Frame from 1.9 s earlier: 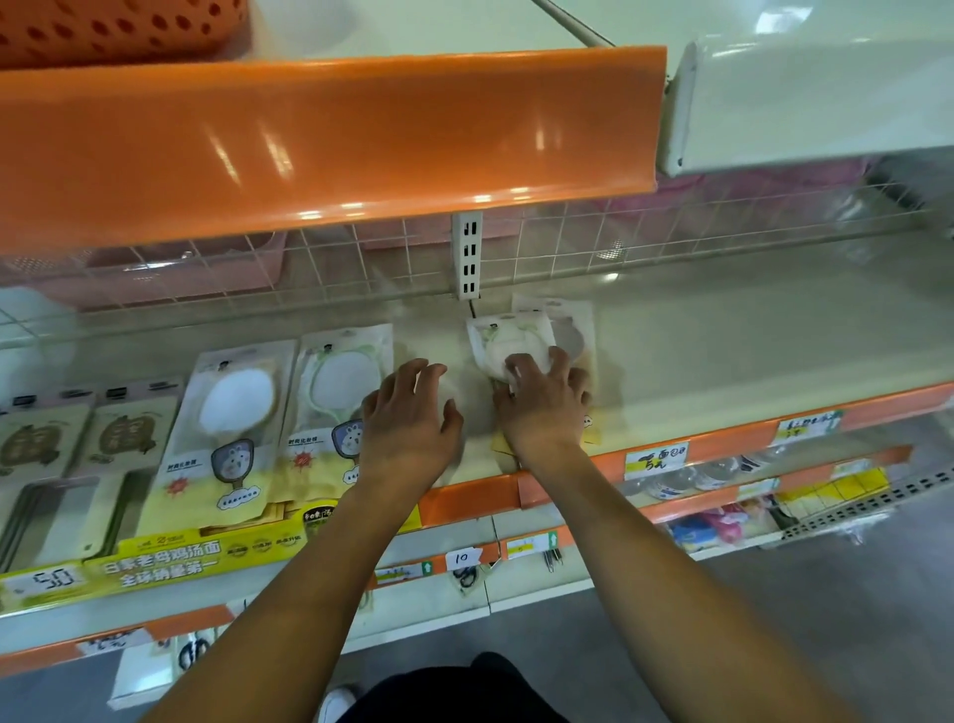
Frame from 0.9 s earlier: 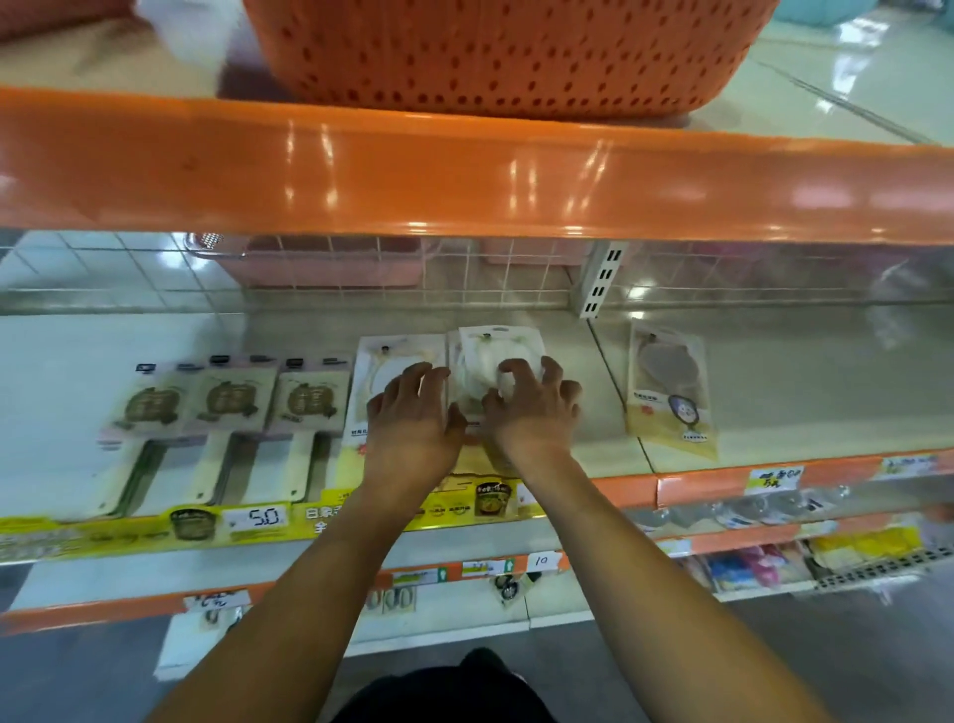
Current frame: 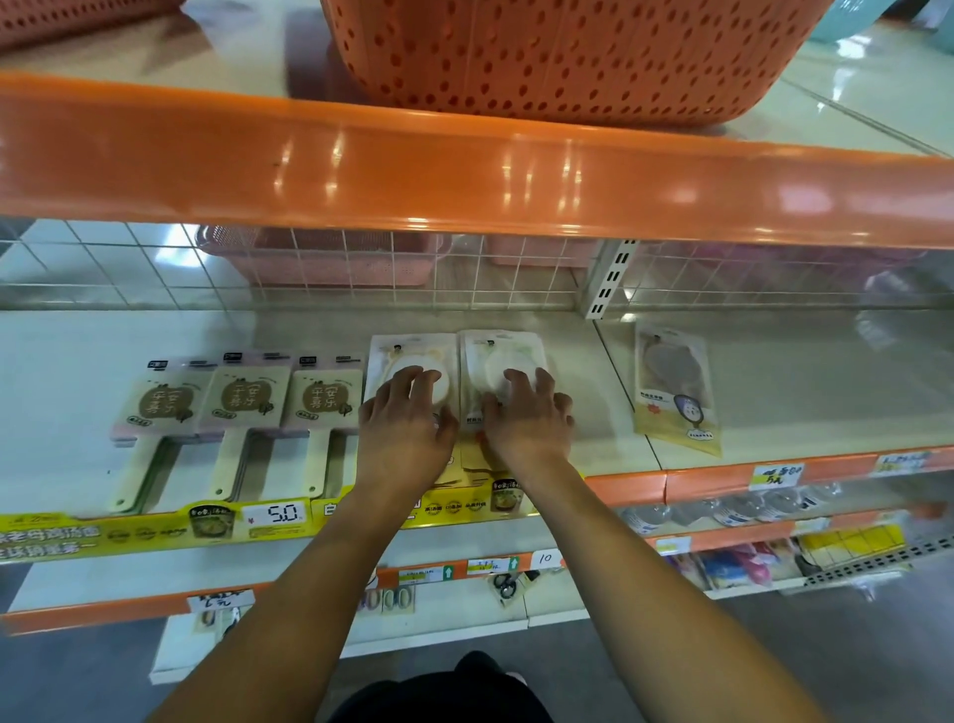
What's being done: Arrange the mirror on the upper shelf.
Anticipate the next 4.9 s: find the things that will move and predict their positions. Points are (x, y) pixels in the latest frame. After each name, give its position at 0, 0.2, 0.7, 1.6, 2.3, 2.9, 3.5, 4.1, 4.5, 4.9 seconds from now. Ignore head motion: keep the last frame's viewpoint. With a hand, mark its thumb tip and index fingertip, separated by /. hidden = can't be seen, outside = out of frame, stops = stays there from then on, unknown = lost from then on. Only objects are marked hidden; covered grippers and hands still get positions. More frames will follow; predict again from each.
left hand: (440, 416)/(431, 382) (440, 415)/(431, 381) (443, 409)/(431, 376) (445, 410)/(433, 378) (455, 437)/(447, 422) (464, 436)/(452, 419) (468, 427)/(455, 411) (454, 419)/(444, 403) (459, 419)/(446, 398) (543, 405)/(535, 367)
right hand: (489, 393)/(509, 372) (481, 398)/(505, 375) (470, 401)/(497, 368) (471, 400)/(500, 367) (496, 423)/(506, 392) (494, 421)/(502, 396) (499, 409)/(497, 394) (475, 429)/(487, 385) (482, 433)/(491, 384) (584, 398)/(607, 367)

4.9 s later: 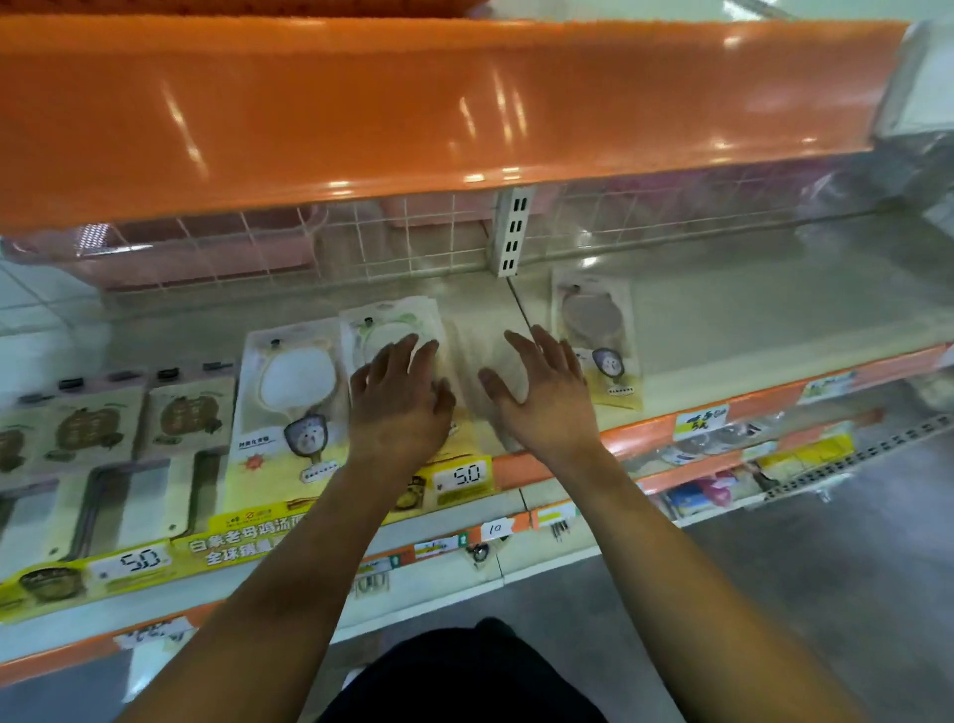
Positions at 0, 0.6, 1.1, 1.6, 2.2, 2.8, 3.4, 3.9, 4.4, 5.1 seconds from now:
packaged pink hand mirror: (596, 337) (596, 337) (592, 340) (553, 345) (417, 350) (306, 386) (295, 400) (287, 405) (287, 403) (294, 403)
left hand: (440, 387)/(429, 345) (548, 355)/(528, 323) (521, 353)/(501, 325) (480, 376)/(457, 347) (326, 409)/(304, 379) (205, 436)/(189, 404) (196, 435)/(187, 410) (239, 429)/(223, 395) (324, 423)/(320, 382) (318, 426)/(318, 387)
right hand: (484, 372)/(510, 333) (581, 345)/(615, 313) (554, 354)/(567, 332) (533, 361)/(534, 342) (387, 376)/(395, 345) (262, 417)/(281, 381) (244, 436)/(267, 390) (295, 413)/(305, 373) (369, 403)/(383, 362) (368, 407)/(385, 363)

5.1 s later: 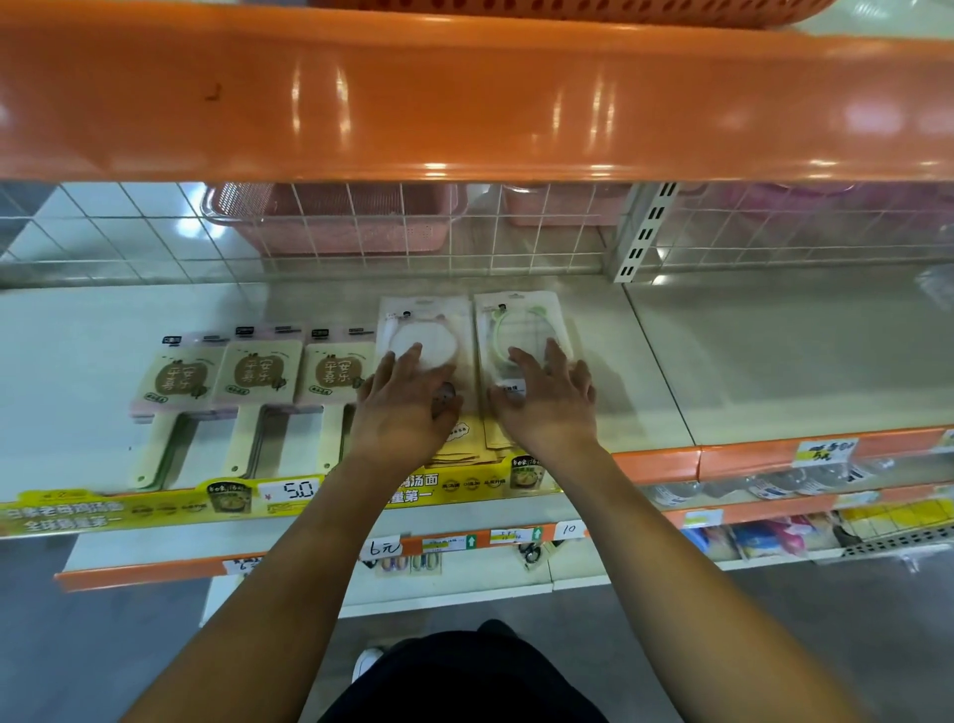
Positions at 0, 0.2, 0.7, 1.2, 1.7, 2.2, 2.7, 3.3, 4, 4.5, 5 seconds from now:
left hand: (453, 398)/(452, 363) (443, 406)/(441, 380) (406, 465)/(410, 423) (409, 462)/(417, 427) (432, 403)/(424, 373) (440, 397)/(434, 377) (420, 403)/(415, 378) (420, 411)/(416, 385) (443, 396)/(431, 365) (472, 396)/(463, 376) (466, 378)/(459, 350)
right hand: (495, 388)/(510, 349) (469, 397)/(482, 351) (445, 459)/(432, 424) (454, 457)/(442, 426) (489, 409)/(491, 378) (464, 385)/(462, 354) (455, 393)/(453, 357) (457, 395)/(464, 357) (483, 383)/(491, 346) (513, 387)/(519, 356) (513, 373)/(525, 338)

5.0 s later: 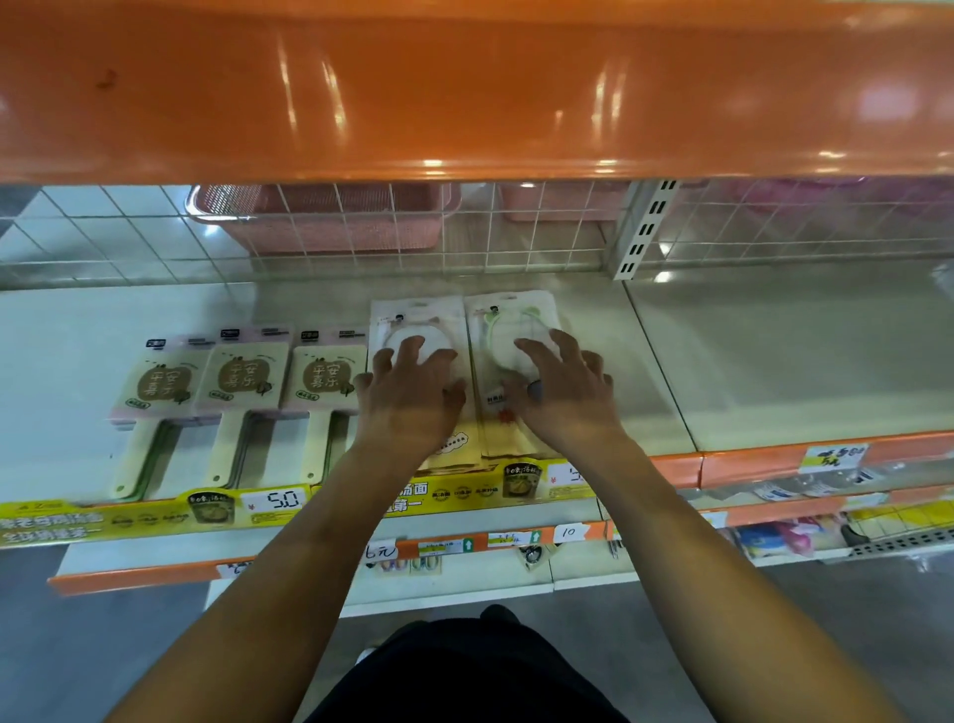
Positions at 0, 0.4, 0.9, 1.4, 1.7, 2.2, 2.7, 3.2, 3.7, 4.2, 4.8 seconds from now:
left hand: (457, 382)/(451, 352) (446, 344)/(436, 318) (450, 318)/(440, 296) (467, 370)/(455, 331) (462, 396)/(455, 369) (466, 396)/(452, 363) (466, 395)/(458, 363) (462, 396)/(454, 363) (463, 395)/(455, 360) (443, 396)/(430, 352) (240, 420)/(217, 372)
right hand: (507, 376)/(519, 339) (489, 334)/(489, 306) (483, 315)/(488, 296) (501, 356)/(508, 321) (494, 395)/(502, 354) (492, 379)/(501, 354) (495, 386)/(498, 353) (492, 387)/(495, 350) (494, 387)/(496, 351) (477, 374)/(492, 330) (276, 396)/(287, 348)

